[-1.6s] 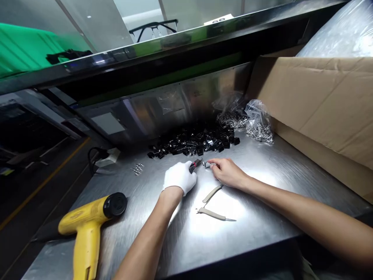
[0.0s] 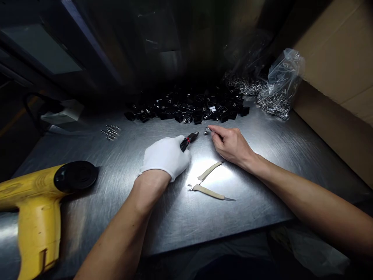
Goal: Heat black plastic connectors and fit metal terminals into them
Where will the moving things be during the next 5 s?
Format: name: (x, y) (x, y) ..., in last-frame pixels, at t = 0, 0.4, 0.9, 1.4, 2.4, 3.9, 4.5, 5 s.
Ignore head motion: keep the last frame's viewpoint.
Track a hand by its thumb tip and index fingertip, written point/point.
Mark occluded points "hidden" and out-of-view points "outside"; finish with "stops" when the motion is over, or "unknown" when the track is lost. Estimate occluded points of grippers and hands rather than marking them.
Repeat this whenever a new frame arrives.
black pliers with red-marked handles: (188, 141) (197, 147) (208, 144) (208, 144) (178, 146) hidden (116, 163) (117, 173)
small L-shaped metal key: (208, 128) (220, 129) (222, 130) (223, 131) (194, 131) (131, 146) (131, 142) (132, 140)
small metal terminal: (206, 133) (206, 133) (218, 135) (218, 134) (188, 137) hidden hidden hidden
left hand: (185, 151)/(185, 147) (192, 156)/(191, 153) (207, 152)/(200, 148) (202, 154)/(199, 149) (172, 158)/(173, 152) unknown
right hand: (213, 134)/(205, 126) (227, 131)/(219, 127) (227, 133)/(219, 130) (228, 131)/(221, 130) (196, 128)/(196, 129) (128, 149)/(134, 145) (132, 150)/(134, 143) (134, 146)/(135, 140)

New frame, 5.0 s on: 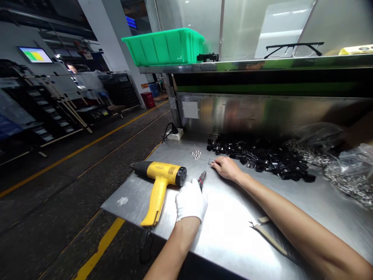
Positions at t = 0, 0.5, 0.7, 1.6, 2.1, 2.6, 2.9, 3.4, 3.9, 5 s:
black pliers with red-marked handles: (202, 180) (201, 181) (202, 183) (241, 173) (240, 163) (242, 164) (244, 164) (243, 164) (246, 165) (241, 164)
small L-shaped metal key: (211, 162) (212, 158) (203, 156) (298, 185) (298, 191) (299, 191) stops
left hand: (202, 189)/(196, 187) (201, 190)/(195, 184) (199, 192)/(194, 182) (239, 181)/(233, 178) (242, 171)/(234, 169) (244, 172)/(235, 168) (246, 172)/(237, 169) (246, 172)/(236, 169) (248, 173)/(239, 170) (242, 172)/(234, 170)
right hand: (211, 166)/(212, 162) (213, 167)/(214, 163) (205, 163)/(206, 159) (284, 192)/(288, 197) (284, 197)/(287, 200) (284, 197)/(287, 201) stops

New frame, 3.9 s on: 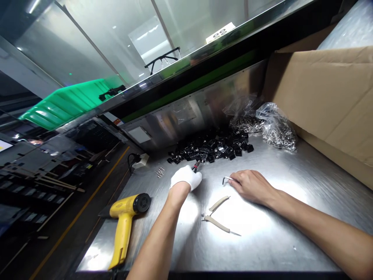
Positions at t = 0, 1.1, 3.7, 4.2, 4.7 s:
black pliers with red-marked handles: (195, 167) (193, 168) outside (124, 263) (135, 245)
small L-shaped metal key: (226, 178) (226, 178) (206, 207) hidden hidden
yellow heat gun: (126, 208) (126, 208) (138, 211) (208, 185) (210, 186)
black plastic connector: hidden hidden (87, 266) (133, 237) (149, 223)
left hand: (197, 174)/(193, 174) (194, 175)/(190, 175) outside/(108, 278) (131, 263)/(145, 251) (143, 244)/(153, 237)
right hand: (230, 184)/(234, 184) (230, 185)/(234, 184) (132, 233)/(141, 227) (213, 215)/(210, 205) unknown

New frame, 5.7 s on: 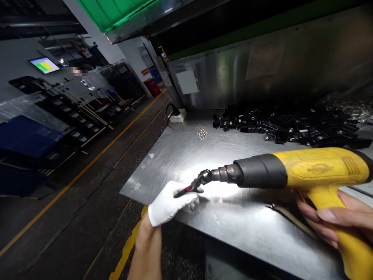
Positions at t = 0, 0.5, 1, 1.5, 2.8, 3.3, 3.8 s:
left hand: (198, 196)/(199, 201) (197, 197)/(198, 200) (198, 198)/(197, 203) (197, 198)/(196, 205) (199, 201)/(196, 208) (198, 199)/(195, 207) (199, 200)/(202, 202)

